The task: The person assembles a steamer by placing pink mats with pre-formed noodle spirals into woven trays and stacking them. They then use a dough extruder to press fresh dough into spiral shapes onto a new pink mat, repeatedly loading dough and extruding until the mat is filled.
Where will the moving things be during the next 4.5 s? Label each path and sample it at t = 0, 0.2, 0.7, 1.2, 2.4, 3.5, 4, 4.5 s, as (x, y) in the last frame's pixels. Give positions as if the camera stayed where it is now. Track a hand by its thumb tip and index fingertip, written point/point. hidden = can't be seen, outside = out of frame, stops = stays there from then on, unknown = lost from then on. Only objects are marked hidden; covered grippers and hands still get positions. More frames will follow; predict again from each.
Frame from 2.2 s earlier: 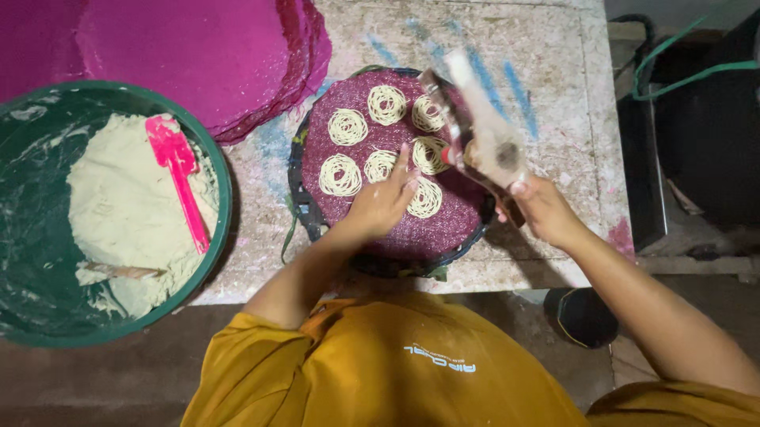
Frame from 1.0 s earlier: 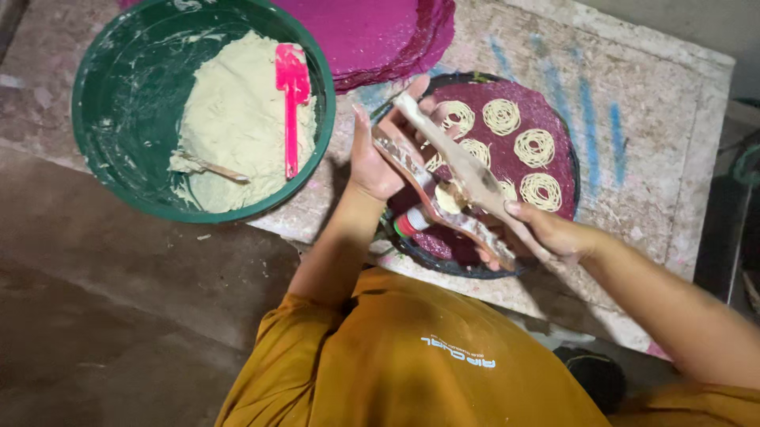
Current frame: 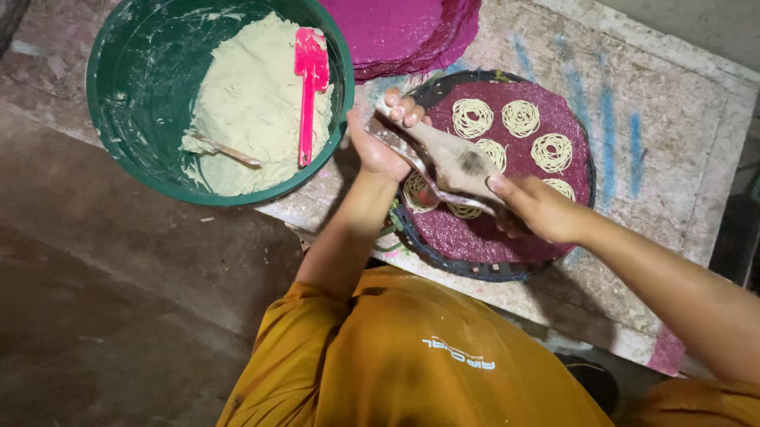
wooden dough extruder press: (456, 168) (461, 148) (467, 140) (518, 155) (511, 229) (532, 219) (575, 205) (383, 330)
left hand: (357, 98)/(387, 105) (370, 79)/(396, 86) (405, 165)/(407, 138) (410, 227)/(401, 215) (447, 123)/(464, 155) (486, 168)/(500, 196) (478, 221)/(492, 187) (380, 290)/(389, 278)
right hand: (496, 178)/(499, 214) (500, 168)/(497, 180) (503, 167)/(490, 174) (562, 204)/(506, 195) (548, 259)/(536, 284) (566, 255)/(555, 274) (582, 259)/(572, 244) (458, 356)/(477, 306)

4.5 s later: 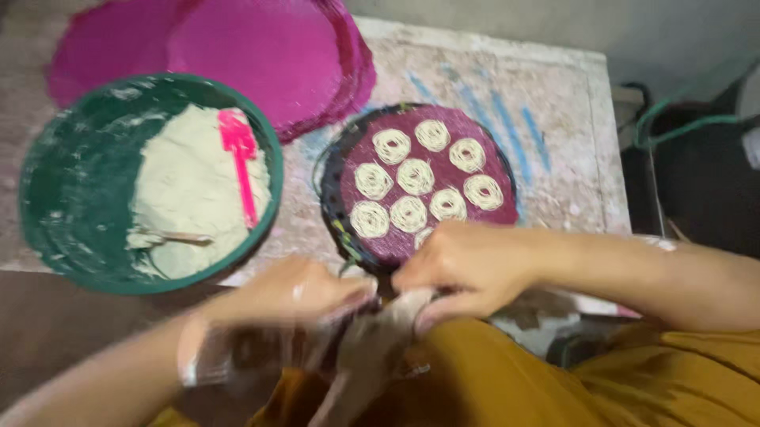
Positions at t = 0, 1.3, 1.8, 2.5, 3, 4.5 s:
wooden dough extruder press: (362, 344) (77, 209) (72, 197) (156, 221) (94, 214) (259, 199)
small wooden dough scoop stick: (172, 237) (152, 210) (230, 232) (154, 227) (120, 204) (163, 225)
left hand: (353, 312)/(359, 299) (112, 207)/(89, 204) (106, 194)/(87, 188) (186, 229)/(169, 204) (126, 214)/(100, 192) (275, 237)/(271, 205)
right hand: (426, 336)/(432, 291) (205, 207)/(192, 200) (275, 215)/(259, 211) (223, 211)/(199, 207) (200, 192)/(170, 182) (318, 172)/(293, 84)

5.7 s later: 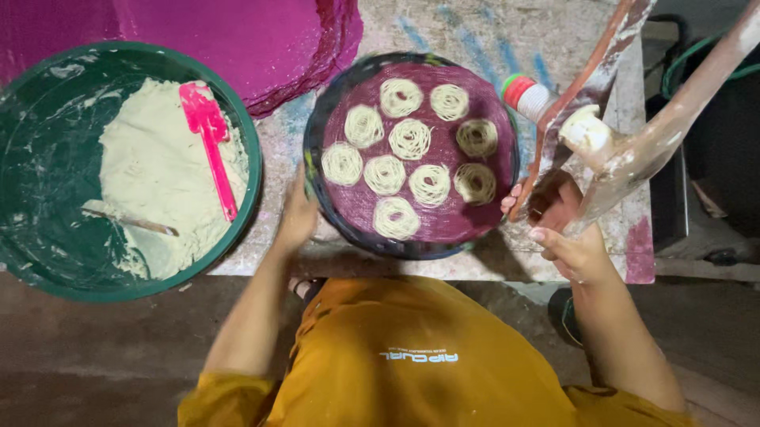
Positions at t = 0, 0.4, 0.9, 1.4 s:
wooden dough extruder press: (588, 136) (502, 159) (467, 194) (455, 183)
left hand: (324, 184)/(308, 158) (342, 109)/(341, 80) (368, 124)/(384, 117) (358, 117)/(372, 120)
right hand: (533, 234)/(533, 181) (521, 235)/(483, 207) (523, 205)/(500, 242) (501, 203)/(497, 245)

